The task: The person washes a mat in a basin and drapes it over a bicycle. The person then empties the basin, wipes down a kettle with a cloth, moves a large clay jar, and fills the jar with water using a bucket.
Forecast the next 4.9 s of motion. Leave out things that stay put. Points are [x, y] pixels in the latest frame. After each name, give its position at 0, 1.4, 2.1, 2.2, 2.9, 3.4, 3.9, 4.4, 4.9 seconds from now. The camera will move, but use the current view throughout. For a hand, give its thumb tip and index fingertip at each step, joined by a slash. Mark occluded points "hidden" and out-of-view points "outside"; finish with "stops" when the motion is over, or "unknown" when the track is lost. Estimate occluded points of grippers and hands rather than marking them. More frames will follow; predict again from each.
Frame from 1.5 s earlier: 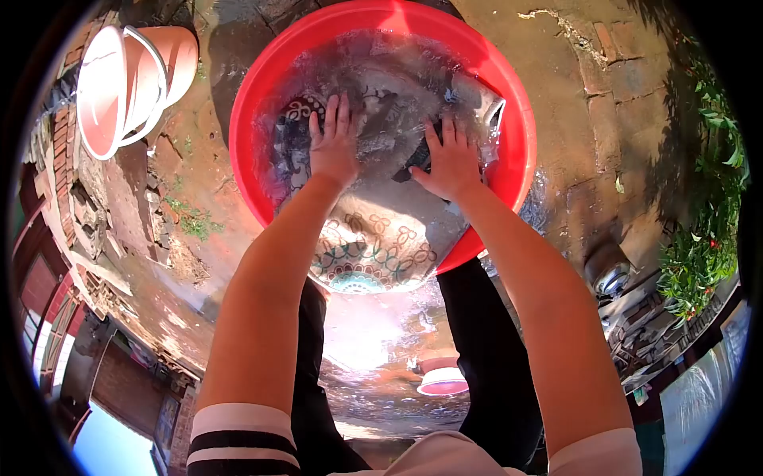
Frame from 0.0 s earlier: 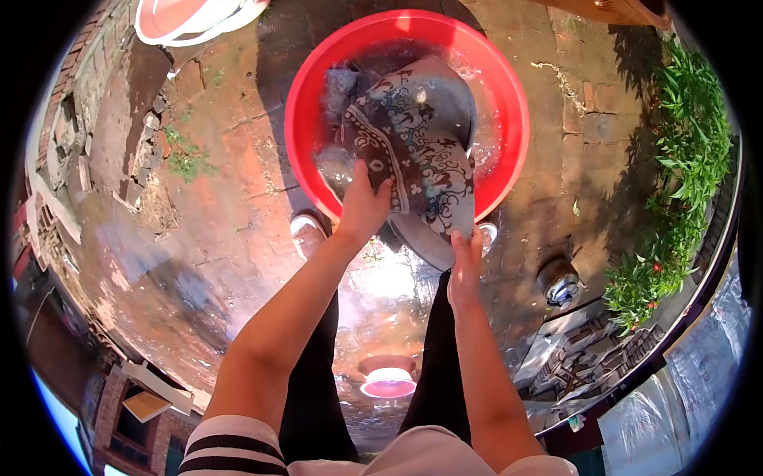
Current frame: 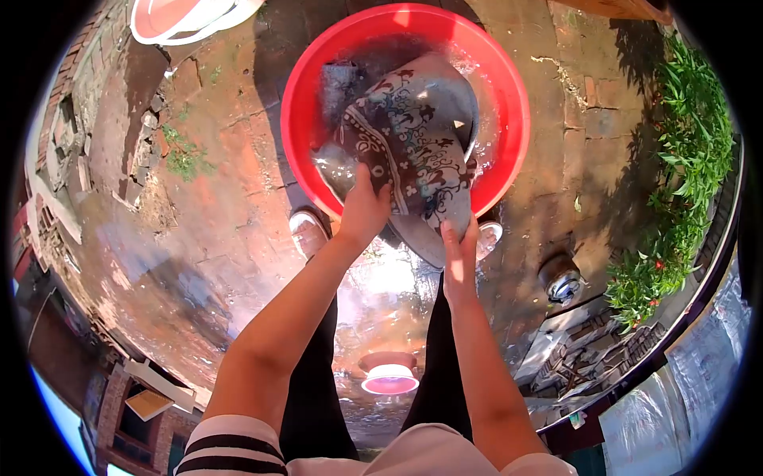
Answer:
patterned floor mat: [409, 145] [408, 159] [464, 193] [442, 183] [380, 144] [376, 132] [377, 150] [386, 151] [451, 174]
left hand: [386, 181]/[372, 168] [331, 143]/[348, 148] [275, 268]/[308, 249] [296, 235]/[315, 227] [378, 128]/[365, 109] [374, 98]/[366, 78] [379, 111]/[377, 98] [352, 154]/[345, 139] [436, 138]/[420, 155]
right hand: [448, 221]/[457, 204] [444, 200]/[446, 193] [633, 194]/[631, 188] [615, 184]/[620, 181] [411, 128]/[426, 129] [395, 92]/[406, 62] [405, 90]/[410, 81] [449, 115]/[448, 121] [560, 271]/[554, 262]

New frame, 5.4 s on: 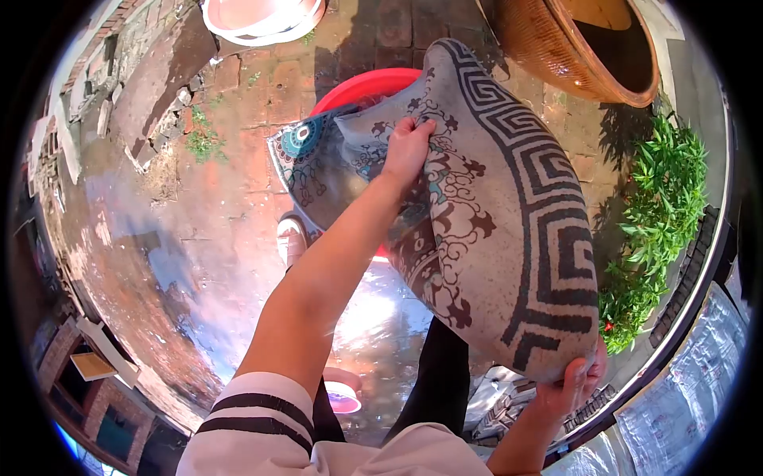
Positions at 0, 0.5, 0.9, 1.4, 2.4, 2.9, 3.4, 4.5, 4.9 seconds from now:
patterned floor mat: [453, 202] [405, 165] [384, 171] [375, 164] [397, 171] [434, 206] [451, 177] [392, 174] [387, 171]
left hand: [432, 121]/[435, 125] [379, 171]/[375, 149] [383, 162]/[386, 141] [361, 166]/[361, 141] [360, 162]/[354, 167] [416, 294]/[409, 239] [460, 142]/[431, 116] [401, 171]/[392, 140] [380, 168]/[375, 152]
right hand: [581, 362]/[571, 332] [441, 154]/[458, 148] [404, 156]/[430, 155] [413, 150]/[424, 139] [457, 193]/[459, 191] [468, 219]/[476, 209] [472, 239]/[472, 236] [418, 161]/[436, 143] [393, 160]/[407, 147]

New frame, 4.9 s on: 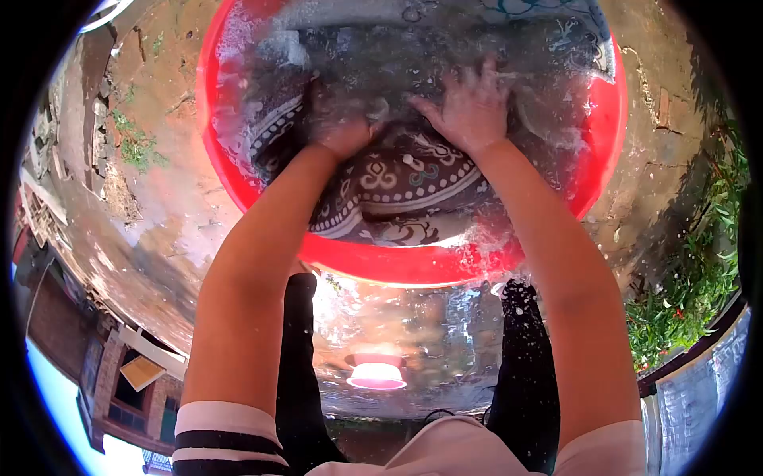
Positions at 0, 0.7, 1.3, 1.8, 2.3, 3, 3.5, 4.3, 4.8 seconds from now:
patterned floor mat: [405, 125] [416, 117] [403, 54] [405, 98] [518, 109] hidden hidden hidden [454, 121]
left hand: [389, 119]/[374, 88] [392, 166]/[382, 134] [327, 91]/[298, 59] [303, 106]/[296, 81] [269, 252]/[245, 230] unknown
right hand: [415, 103]/[442, 70] [440, 173]/[437, 137] [436, 57]/[452, 5] [471, 73]/[496, 48] [510, 293]/[524, 285] unknown

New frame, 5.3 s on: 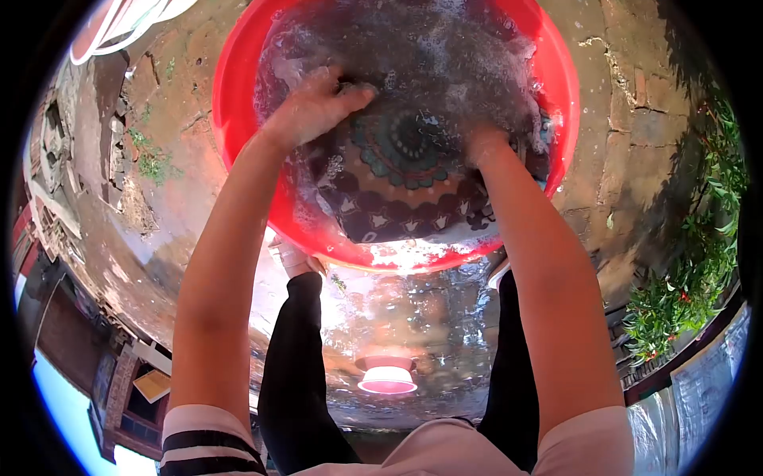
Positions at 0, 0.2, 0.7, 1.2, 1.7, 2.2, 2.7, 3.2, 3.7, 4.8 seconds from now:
patterned floor mat: [405, 143] [419, 146] [401, 162] [404, 148] [394, 99] [399, 113] [389, 129] [406, 119] [643, 322] hidden
left hand: [368, 106]/[350, 80] [430, 177]/[389, 107] [391, 142]/[375, 112] [426, 189]/[404, 147] [420, 194]/[411, 157] [385, 51]/[374, 16] [331, 125]/[290, 110] [344, 123]/[323, 120] [564, 449]/[542, 404] unknown
right hand: [443, 134]/[449, 102] [469, 127]/[484, 81] [437, 117]/[451, 88] [437, 146]/[450, 131] [433, 152]/[445, 122] [419, 77]/[426, 60] [421, 116]/[425, 92] [437, 164]/[446, 133] [510, 332]/[499, 306] unknown

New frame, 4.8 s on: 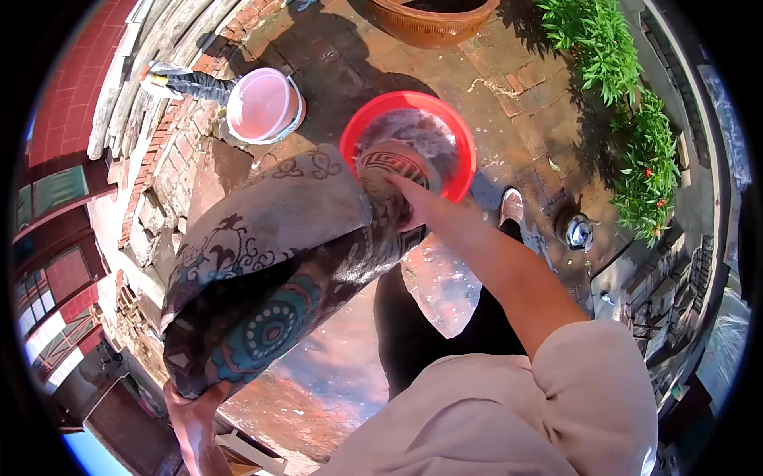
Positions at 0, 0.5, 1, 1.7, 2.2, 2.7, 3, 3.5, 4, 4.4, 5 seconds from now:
patterned floor mat: [298, 262] [219, 342] [235, 382] [319, 474] outside outside outside outside outside outside outside
left hand: [218, 389]/[200, 357] [177, 410]/[188, 401] [236, 447]/[241, 438] [360, 464]/[359, 459] outside [507, 475]/[507, 472] [542, 452]/[540, 456] outside [532, 473]/[528, 473] outside outside
right hand: [385, 176]/[390, 200] [266, 273]/[271, 265] [215, 316]/[218, 313] outside/[248, 474] outside outside outside outside outside outside outside

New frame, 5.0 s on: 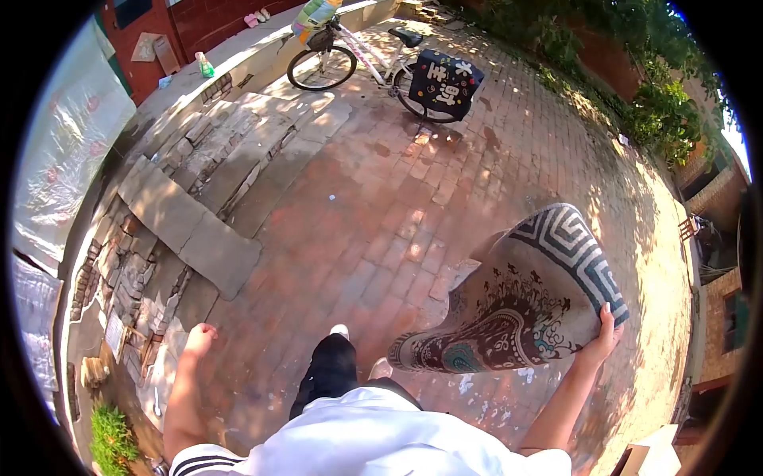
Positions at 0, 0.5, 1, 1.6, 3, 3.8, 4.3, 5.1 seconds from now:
patterned floor mat: [525, 309] [411, 88] [416, 42] [419, 41] [362, 37] [278, 11] [257, 25] [251, 40]
left hand: [215, 328]/[215, 329] [379, 70]/[383, 82] [413, 27]/[412, 31] outside/[408, 0] outside [263, 0]/[257, 3] [238, 18]/[232, 22] [233, 4]/[223, 4]
right hand: [608, 307]/[608, 293] [451, 81]/[455, 75] [425, 55]/[422, 48] [440, 78]/[439, 84] [402, 74]/[402, 83] outside/[341, 2] outside [264, 56]/[268, 64]

